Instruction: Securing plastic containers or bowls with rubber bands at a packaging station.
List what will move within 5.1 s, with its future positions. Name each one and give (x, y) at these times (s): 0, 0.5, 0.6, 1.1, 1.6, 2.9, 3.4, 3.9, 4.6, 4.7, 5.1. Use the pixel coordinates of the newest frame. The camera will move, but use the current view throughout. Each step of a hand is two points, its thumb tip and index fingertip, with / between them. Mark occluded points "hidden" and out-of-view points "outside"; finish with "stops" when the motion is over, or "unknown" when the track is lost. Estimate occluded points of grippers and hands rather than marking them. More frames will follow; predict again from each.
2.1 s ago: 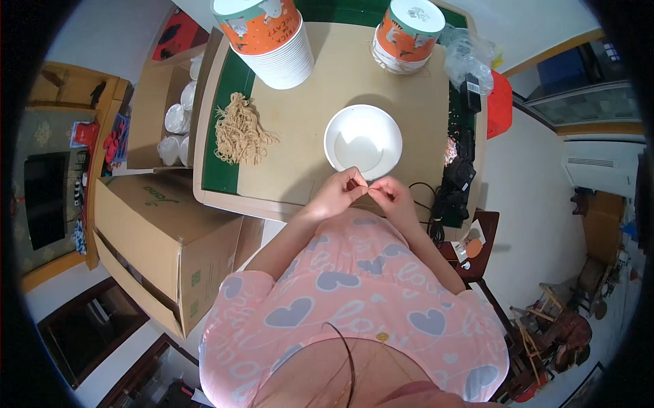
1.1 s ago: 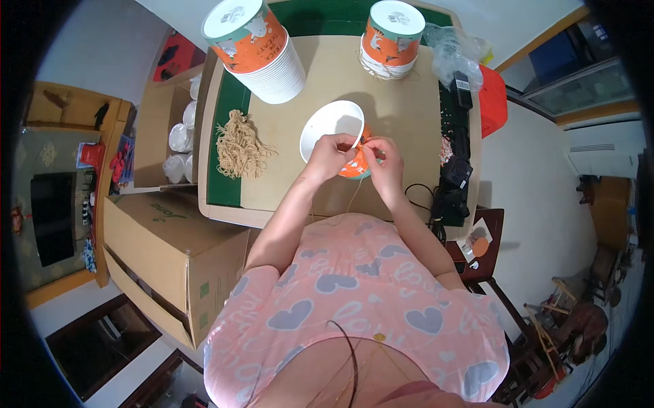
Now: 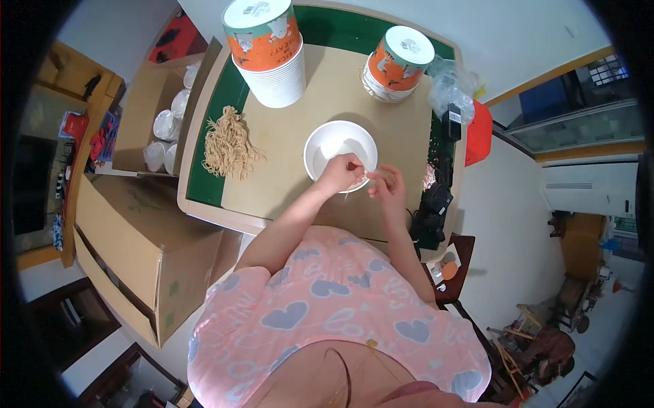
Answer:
orange paper bucket with white interior: (340, 155) (341, 158) (341, 158) (341, 158) (341, 158) (341, 158) (337, 158) (334, 164) stops
left hand: (360, 168)/(360, 169) (359, 170)/(359, 169) (361, 171)/(360, 171) (362, 170)/(362, 172) (364, 171)/(362, 169) (367, 167)/(364, 178) (367, 173)/(364, 175) (369, 177)/(367, 177) (369, 182)/(368, 181) (367, 182)/(366, 180) (362, 180)/(361, 177)
right hand: (377, 177)/(381, 166) (373, 183)/(380, 174) (368, 184)/(373, 176) (368, 178)/(366, 174) (369, 175)/(372, 174) (371, 174)/(373, 172) (373, 179)/(375, 177) (376, 177)/(378, 178) (376, 178)/(373, 179) stops

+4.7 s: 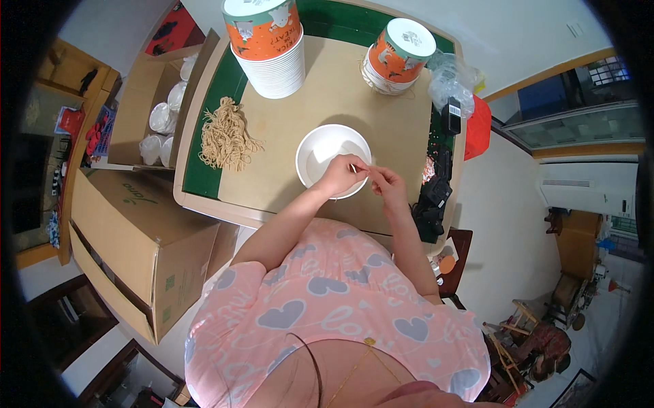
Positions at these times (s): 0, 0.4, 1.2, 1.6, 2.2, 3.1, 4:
piece of tan twine: (370, 168) (366, 170) (368, 170) (369, 172) (374, 174) (357, 179) (371, 178)
right hand: (373, 171)/(370, 170) (369, 172)/(370, 171) (373, 172)/(373, 170) (373, 173)/(373, 176) (375, 174)/(376, 175) (362, 184)/(365, 184) (372, 179)/(372, 179)

